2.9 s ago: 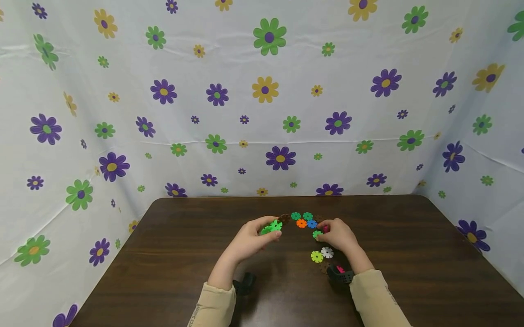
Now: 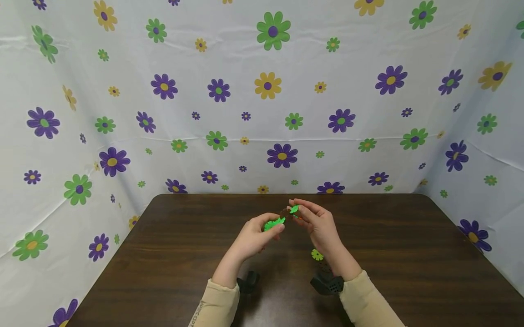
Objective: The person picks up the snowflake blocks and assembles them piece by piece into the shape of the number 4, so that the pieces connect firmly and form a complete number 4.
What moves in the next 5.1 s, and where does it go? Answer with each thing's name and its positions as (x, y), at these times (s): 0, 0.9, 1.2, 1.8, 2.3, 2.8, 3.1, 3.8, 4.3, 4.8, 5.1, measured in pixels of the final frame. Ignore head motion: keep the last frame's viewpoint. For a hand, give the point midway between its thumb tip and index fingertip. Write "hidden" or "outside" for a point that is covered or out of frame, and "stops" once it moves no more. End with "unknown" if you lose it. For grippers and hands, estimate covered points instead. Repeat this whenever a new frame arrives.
pink snowflake block: (328, 227) (328, 227) (328, 227) (328, 227) (329, 227) (330, 228) (329, 218) (312, 205) (306, 207) (303, 209) (303, 209)
right hand: (296, 204) (295, 204) (296, 204) (328, 209) (331, 226) (332, 229) (331, 215) (315, 202) (308, 205) stops

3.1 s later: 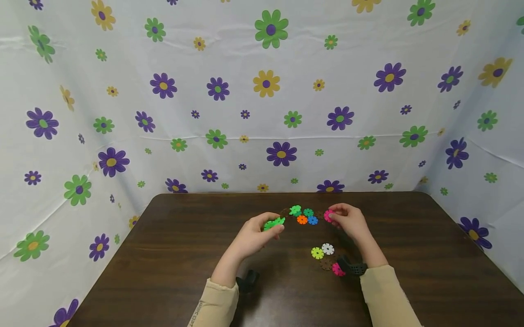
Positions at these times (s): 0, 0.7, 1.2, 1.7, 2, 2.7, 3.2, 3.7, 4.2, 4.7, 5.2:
green, white and brown snowflake block assembly: (276, 223) (277, 223) (278, 223) (276, 224) (276, 224) (277, 228) (280, 241) (275, 245) (282, 202) (268, 199) (272, 202)
light green snowflake block: (295, 210) (296, 211) (296, 211) (295, 213) (295, 213) (298, 221) (301, 240) (302, 230) (304, 220) (282, 224) (270, 232)
pink snowflake block: (329, 216) (312, 203) (306, 205) (303, 207) (303, 208) (305, 216) (313, 242) (309, 248) (308, 228) (286, 234) (269, 243)
left hand: (283, 226) (284, 227) (283, 227) (283, 229) (283, 228) (284, 233) (287, 249) (282, 234) (260, 200) (272, 203) (275, 208)
right hand: (331, 214) (315, 201) (308, 203) (306, 205) (305, 205) (306, 213) (298, 238) (291, 246) (294, 216) (276, 217) (267, 224)

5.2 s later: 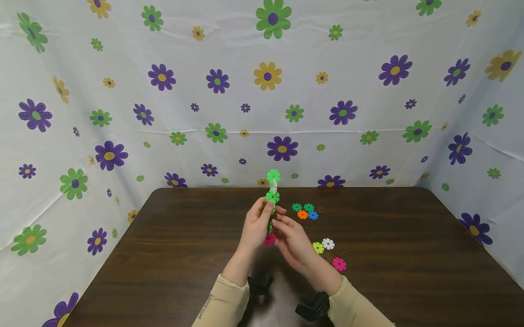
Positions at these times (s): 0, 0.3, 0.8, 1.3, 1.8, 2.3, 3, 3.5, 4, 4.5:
green, white and brown snowflake block assembly: (273, 197) (266, 195) (255, 191) (257, 190) (260, 191) (258, 191) (261, 192) stops
light green snowflake block: (271, 228) (268, 225) (259, 221) stops
pink snowflake block: (269, 239) (268, 237) (263, 233) stops
white snowflake block: (328, 243) (328, 243) (328, 243) (328, 243) (328, 243) (325, 240) (324, 237) (324, 238) (300, 224) (277, 223)
left hand: (276, 204) (270, 201) (258, 197) (259, 197) (262, 197) (260, 199) (262, 199) stops
right hand: (268, 219) (268, 219) (266, 226) (292, 216) (326, 242) (324, 244) (322, 241) (323, 240) (298, 221) (278, 223)

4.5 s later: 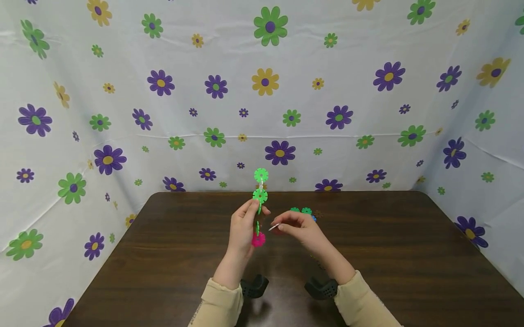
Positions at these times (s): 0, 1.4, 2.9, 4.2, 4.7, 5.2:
white snowflake block: (274, 226) (269, 229) stops
right hand: (275, 226) (269, 230) (265, 231) (263, 234) (263, 231) (264, 229)

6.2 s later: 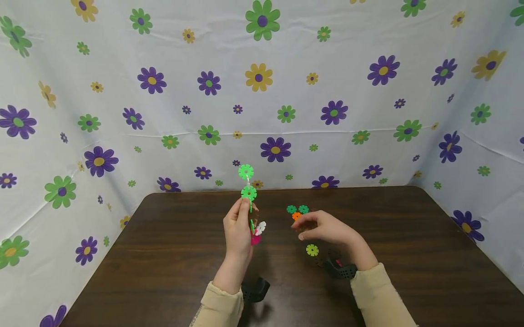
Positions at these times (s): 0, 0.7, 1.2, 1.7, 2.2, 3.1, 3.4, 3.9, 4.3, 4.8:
yellow snowflake block: (312, 250) (312, 250) (309, 246) (310, 246) (311, 245) (277, 222) (272, 224) (268, 226) (264, 225) (263, 222)
right hand: (296, 235) (313, 252) (310, 248) (311, 248) (313, 244) (281, 218) (277, 220) (271, 223) stops

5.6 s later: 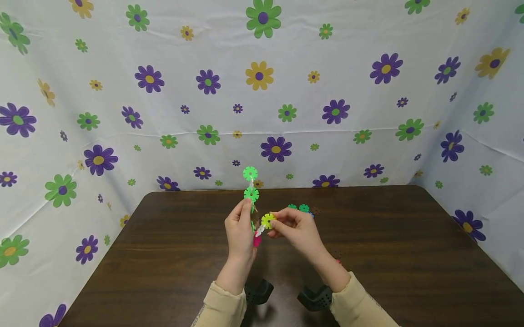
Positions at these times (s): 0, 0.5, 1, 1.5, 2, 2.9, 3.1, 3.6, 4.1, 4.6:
brown snowflake block: hidden hidden hidden hidden (337, 253) (336, 248) (337, 242) (305, 213) (284, 211) (280, 213)
right hand: (270, 223) (271, 224) (271, 220) (295, 215) (332, 242) (335, 252) (334, 247) (306, 214) (286, 207) (282, 210)

